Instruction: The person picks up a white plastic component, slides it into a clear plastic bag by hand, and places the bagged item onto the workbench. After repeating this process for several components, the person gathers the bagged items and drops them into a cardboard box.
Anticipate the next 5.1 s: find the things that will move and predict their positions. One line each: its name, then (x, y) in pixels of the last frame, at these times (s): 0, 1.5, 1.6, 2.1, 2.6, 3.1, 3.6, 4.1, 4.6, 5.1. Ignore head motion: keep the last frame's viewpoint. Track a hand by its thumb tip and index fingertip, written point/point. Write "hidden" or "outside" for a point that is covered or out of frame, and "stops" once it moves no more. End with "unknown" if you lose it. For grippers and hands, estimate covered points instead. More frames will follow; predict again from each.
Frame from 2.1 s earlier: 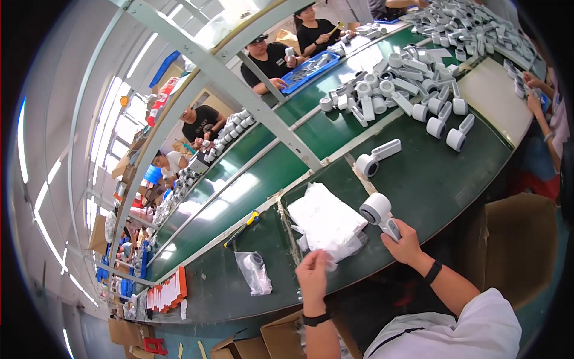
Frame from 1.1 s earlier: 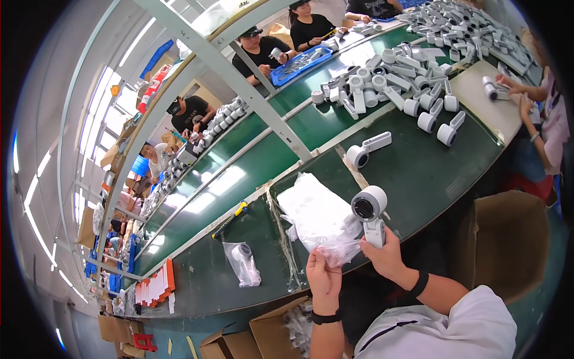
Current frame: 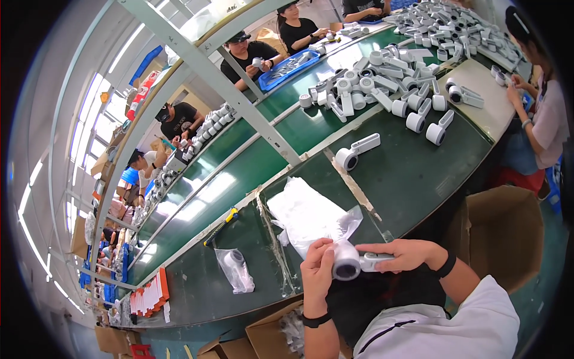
white handheld fan: (355, 262) (280, 259) (239, 277) (224, 281) stops
clear plastic bag: (341, 233) (290, 259) (249, 274) (224, 279) stops
white handheld fan: (355, 153) (355, 153) (355, 153) (355, 153) (355, 153) (353, 160) (367, 204) (353, 206) (376, 193) (399, 201)
clear plastic bag: hidden hidden hidden hidden hidden hidden hidden (327, 226) (343, 219) (369, 243)
left hand: (330, 250)/(336, 245) (302, 278)/(297, 264) (263, 289)/(253, 283) (233, 292)/(223, 294) (295, 264)/(290, 262) (297, 263)/(295, 262) (330, 251)/(320, 240) (327, 240)/(322, 228) (321, 230)/(316, 221) (325, 246)/(315, 241)
right hand: (377, 269)/(358, 244) (345, 259)/(342, 255) (349, 256)/(347, 252) (355, 245)/(358, 245) (356, 191)/(359, 175) (373, 159)/(367, 146) (360, 227)/(363, 213) (350, 228)/(354, 217) (369, 219)/(374, 207) (383, 235)/(388, 217)

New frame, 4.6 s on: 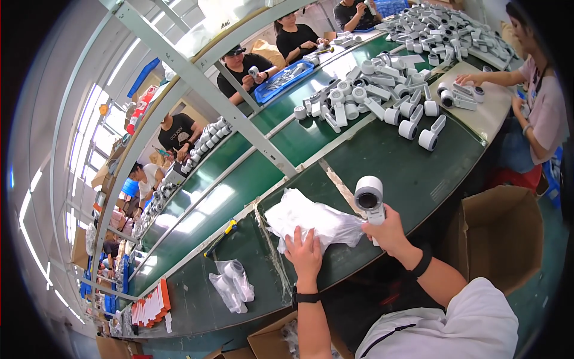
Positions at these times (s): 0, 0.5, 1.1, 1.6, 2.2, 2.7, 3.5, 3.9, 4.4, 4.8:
white handheld fan: (370, 201) (392, 208) (357, 232) (357, 240) (349, 266) (343, 251) (302, 261) (223, 300) (221, 297) (220, 292)
clear plastic bag: (339, 228) (364, 250) (339, 259) (332, 262) (324, 255) (344, 252) (311, 263) (227, 299) (221, 297) (220, 292)
left hand: (318, 239)/(313, 230) (322, 254)/(312, 249) (329, 263)/(329, 263) (311, 263)/(314, 263) (331, 265)/(330, 262) (364, 272)/(360, 269) (320, 275)/(318, 264) (246, 309)/(233, 309) (233, 310)/(225, 310) (259, 286)/(257, 283)
right hand: (364, 226)/(369, 214) (377, 241)/(382, 224) (348, 263)/(351, 243) (356, 264)/(358, 242) (362, 272)/(351, 252) (356, 256)/(349, 235) (344, 258)/(342, 253) (352, 257)/(352, 253) (355, 248)/(359, 248) (354, 248)/(357, 247)

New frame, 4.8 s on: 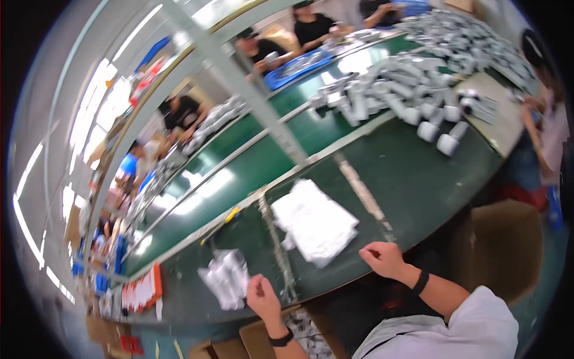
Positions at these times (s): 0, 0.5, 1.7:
white handheld fan: (450, 140) (451, 142) (377, 242)
left hand: (261, 280)/(259, 277) (289, 272)/(290, 272) (326, 240)/(323, 240)
right hand: (367, 249)/(369, 248) (462, 146)/(457, 130) (379, 248)/(382, 243)

